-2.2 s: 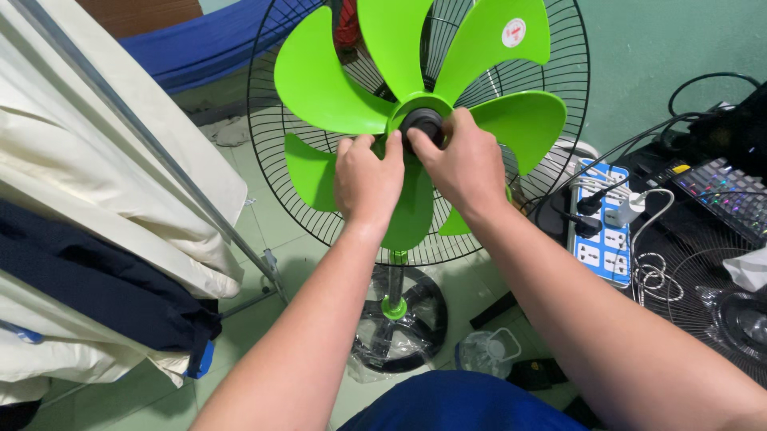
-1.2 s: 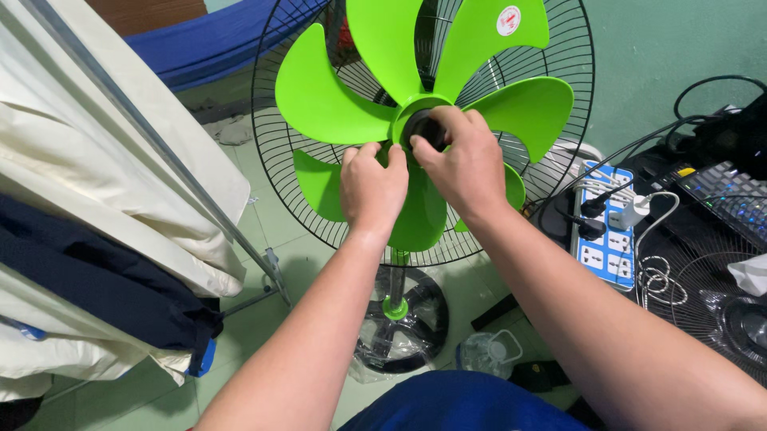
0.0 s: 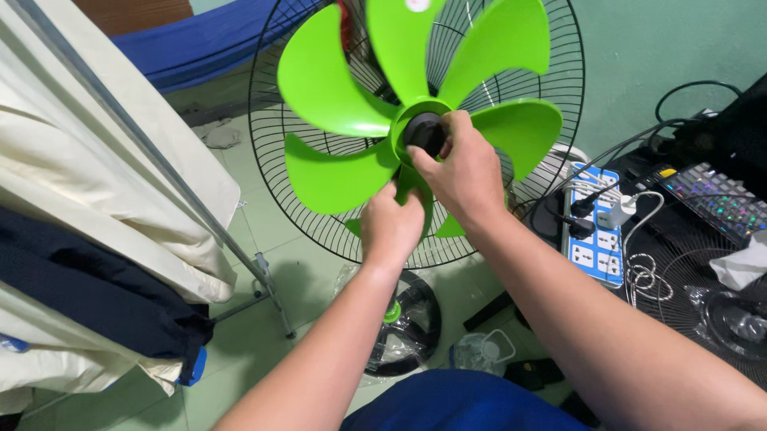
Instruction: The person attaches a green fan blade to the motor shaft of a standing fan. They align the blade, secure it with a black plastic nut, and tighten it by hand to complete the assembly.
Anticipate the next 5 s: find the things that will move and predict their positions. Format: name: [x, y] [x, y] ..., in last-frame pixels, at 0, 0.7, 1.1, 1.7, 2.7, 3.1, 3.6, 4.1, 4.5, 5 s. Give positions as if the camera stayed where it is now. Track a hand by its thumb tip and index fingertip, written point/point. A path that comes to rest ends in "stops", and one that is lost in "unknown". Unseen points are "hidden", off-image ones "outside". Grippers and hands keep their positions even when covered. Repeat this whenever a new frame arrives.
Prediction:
green fan blade: [415, 110] [434, 117] [456, 128] [465, 127] [464, 119] [464, 119] [460, 119] [460, 124] [451, 118] [454, 117]
black plastic nut: [424, 134] [448, 135] [475, 140] [483, 135] [483, 128] [482, 130] [478, 128] stops
standing fan with black wire guard: [415, 129] [433, 126] [442, 132] [445, 129] [445, 123] [445, 124] [441, 122] [441, 124] [433, 123] [433, 123]
left hand: [414, 186]/[401, 186] [296, 148]/[300, 152] [321, 172]/[334, 158] [343, 174]/[346, 155] [339, 172]/[342, 150] [340, 172]/[343, 152] [338, 172]/[343, 151] [340, 162]/[344, 149] [443, 115]/[438, 111] [451, 132]/[448, 131]
right hand: [414, 155]/[446, 126] [439, 156]/[454, 121] [471, 129]/[498, 129] [489, 121]/[504, 124] [480, 130]/[502, 116] [491, 115]/[510, 124] [485, 121]/[499, 118] [479, 135]/[495, 114] [474, 125]/[493, 128] [461, 141]/[477, 118]

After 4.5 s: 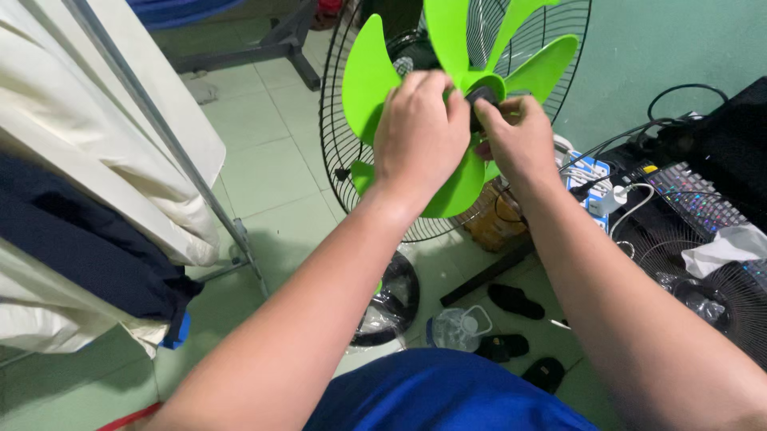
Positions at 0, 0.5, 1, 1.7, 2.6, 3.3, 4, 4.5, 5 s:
left hand: [458, 85]/[452, 82] [460, 107]/[454, 107] [451, 110]/[447, 100] [450, 113]/[447, 100] [447, 113]/[444, 100] [444, 113]/[441, 102] stops
right hand: [479, 103]/[495, 109] [464, 119]/[483, 96] [469, 107]/[492, 93] [489, 94]/[477, 143] [471, 113]/[486, 98] [469, 106]/[476, 96] [483, 105]/[483, 121] [486, 104]/[485, 115] [513, 73]/[492, 85]

